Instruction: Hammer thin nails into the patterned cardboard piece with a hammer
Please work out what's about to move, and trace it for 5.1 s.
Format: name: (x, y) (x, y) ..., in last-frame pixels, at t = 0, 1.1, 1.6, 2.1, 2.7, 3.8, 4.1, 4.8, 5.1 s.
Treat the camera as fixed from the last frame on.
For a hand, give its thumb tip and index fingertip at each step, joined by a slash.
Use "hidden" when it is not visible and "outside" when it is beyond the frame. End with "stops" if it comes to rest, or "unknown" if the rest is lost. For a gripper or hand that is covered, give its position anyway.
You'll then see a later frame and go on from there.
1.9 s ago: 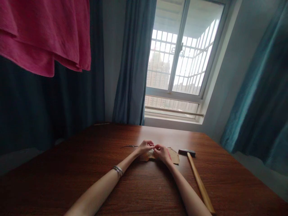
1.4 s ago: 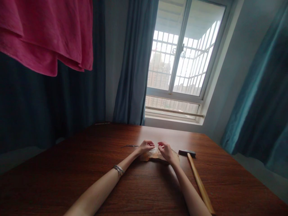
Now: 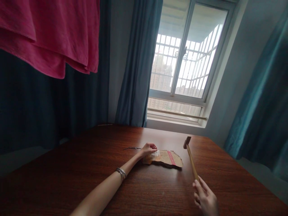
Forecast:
wooden-handled hammer: (193, 164) (169, 163) (168, 163) (169, 162) (168, 162) (195, 172) (194, 172) (194, 173) (196, 176)
left hand: (157, 150)/(157, 150) (157, 151)/(156, 151) (157, 151)/(156, 151) (157, 151)/(157, 151) (157, 152)/(156, 151) (157, 151)/(156, 151) (157, 151)/(156, 151) (159, 154)/(158, 142) (146, 140)/(148, 138)
right hand: (196, 181)/(195, 175) (176, 177)/(173, 170) (175, 178)/(172, 170) (175, 178)/(172, 171) (175, 179)/(172, 172) (200, 187)/(199, 186) (200, 187)/(199, 183) (201, 190)/(200, 182) (201, 191)/(200, 182)

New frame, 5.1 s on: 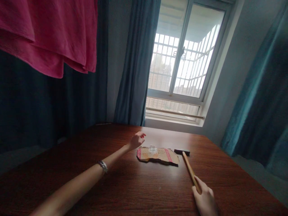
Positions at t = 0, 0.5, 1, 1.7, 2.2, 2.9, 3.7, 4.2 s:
thin metal nail: hidden hidden (124, 146) (156, 143) (157, 146) (156, 147) stops
left hand: (144, 139)/(146, 137) (123, 147)/(124, 147) (122, 147)/(123, 147) (154, 145)/(154, 147) (155, 148)/(155, 149) (153, 147)/(154, 143) (156, 147)/(156, 146) (156, 148)/(156, 148)
right hand: (196, 186)/(195, 178) (196, 188)/(195, 178) (196, 187)/(195, 178) (161, 150)/(159, 148) (158, 146)/(156, 146) (157, 147)/(155, 147) (157, 149)/(155, 149) (157, 150)/(155, 150)

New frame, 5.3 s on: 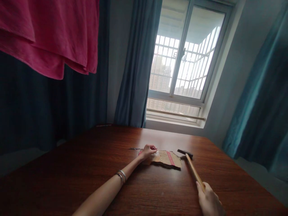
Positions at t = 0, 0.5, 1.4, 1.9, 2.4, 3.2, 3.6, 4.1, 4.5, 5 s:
wooden-handled hammer: (195, 172) (175, 164) (170, 164) (170, 164) (170, 162) (171, 164) (188, 167) (196, 175) (193, 173) (193, 173)
right hand: (200, 183)/(200, 186) (183, 180)/(181, 174) (177, 177)/(175, 171) (177, 177)/(175, 171) (177, 177)/(175, 172) (179, 178)/(176, 172) (192, 183)/(194, 182) (201, 192)/(200, 192) (198, 187)/(198, 186) (199, 189)/(199, 184)

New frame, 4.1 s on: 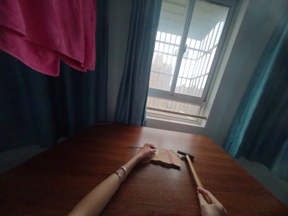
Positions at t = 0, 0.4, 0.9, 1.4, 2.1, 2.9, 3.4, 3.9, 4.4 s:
thin metal nail: hidden hidden hidden hidden (132, 147) (136, 142) (157, 143) (158, 146) (158, 149)
left hand: (156, 150)/(156, 151) (156, 150)/(156, 150) (157, 150)/(157, 147) (145, 137)/(147, 139) (132, 146)/(129, 148) (137, 142)/(135, 144) (156, 142)/(156, 143) (153, 138)/(153, 140) (151, 138)/(154, 142)
right hand: (200, 192)/(200, 191) (198, 187)/(198, 185) (198, 189)/(198, 183) (198, 190)/(199, 183) (198, 191)/(199, 183) (198, 180)/(199, 174) (160, 145)/(158, 144) (159, 145)/(158, 144) (159, 147)/(159, 147)

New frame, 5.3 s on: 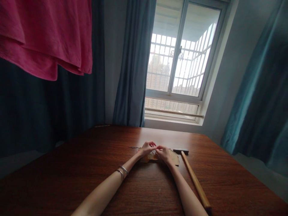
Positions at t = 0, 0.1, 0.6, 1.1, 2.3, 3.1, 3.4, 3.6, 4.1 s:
wooden-handled hammer: (190, 171) (190, 171) (190, 171) (190, 170) (167, 159) stops
right hand: (157, 149)/(155, 149) (157, 150)/(155, 150) (167, 149)/(166, 146) (194, 184)/(196, 182) (173, 173)/(172, 168) stops

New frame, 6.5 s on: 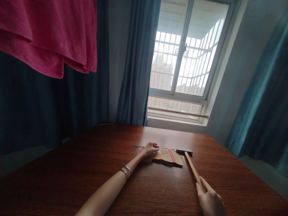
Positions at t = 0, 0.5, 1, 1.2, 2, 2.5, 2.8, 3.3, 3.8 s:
thin metal nail: hidden hidden (137, 147) (137, 147) (137, 146) (138, 145) (145, 146) (148, 148) (162, 143)
left hand: (159, 149)/(159, 149) (160, 145)/(159, 141) (140, 140)/(140, 141) (134, 142)/(134, 143) (134, 145)/(134, 146) (137, 146)/(137, 146) (143, 146)/(143, 147) (145, 147)/(145, 148) (152, 136)/(153, 137)
right hand: (200, 184)/(200, 180) (200, 188)/(200, 182) (199, 188)/(200, 181) (199, 188)/(200, 181) (199, 189)/(200, 181) (179, 161)/(175, 158) (152, 149)/(149, 149) (150, 150)/(148, 150) (162, 145)/(161, 145)

